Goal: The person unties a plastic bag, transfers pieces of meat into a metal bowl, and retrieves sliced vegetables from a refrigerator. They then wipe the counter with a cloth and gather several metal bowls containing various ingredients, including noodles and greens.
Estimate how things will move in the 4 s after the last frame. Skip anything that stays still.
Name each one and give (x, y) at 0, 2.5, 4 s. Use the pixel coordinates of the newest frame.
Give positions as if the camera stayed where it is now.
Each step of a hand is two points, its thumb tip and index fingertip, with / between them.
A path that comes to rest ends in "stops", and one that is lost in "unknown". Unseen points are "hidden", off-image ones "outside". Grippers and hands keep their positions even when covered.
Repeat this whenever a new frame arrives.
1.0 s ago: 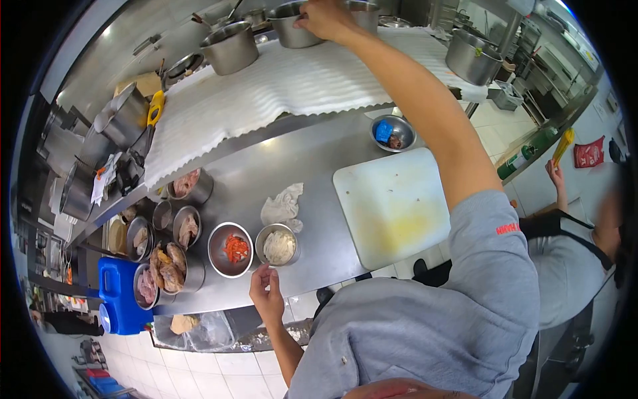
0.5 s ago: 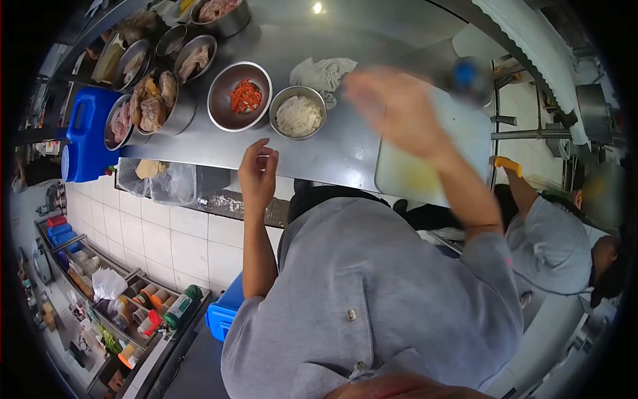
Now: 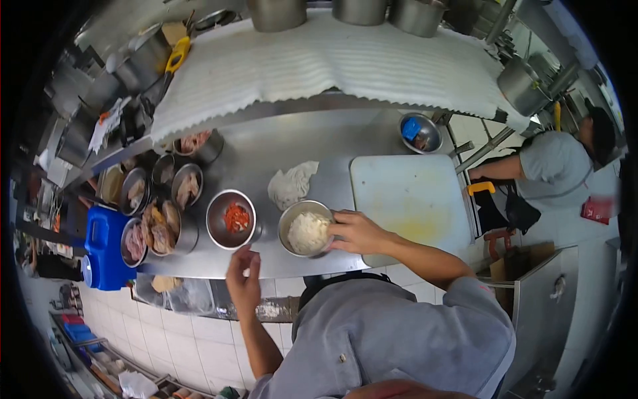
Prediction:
small metal pot of white noodles: (306, 228) hidden (271, 9)
metal bowl of sliced red peppers: (231, 219) (231, 219) (336, 197)
left hand: (255, 256)/(249, 246) (200, 190)/(186, 181) (296, 215)/(289, 191)
right hand: (330, 248)/(331, 235) (313, 139)/(309, 132) (366, 244)/(373, 230)

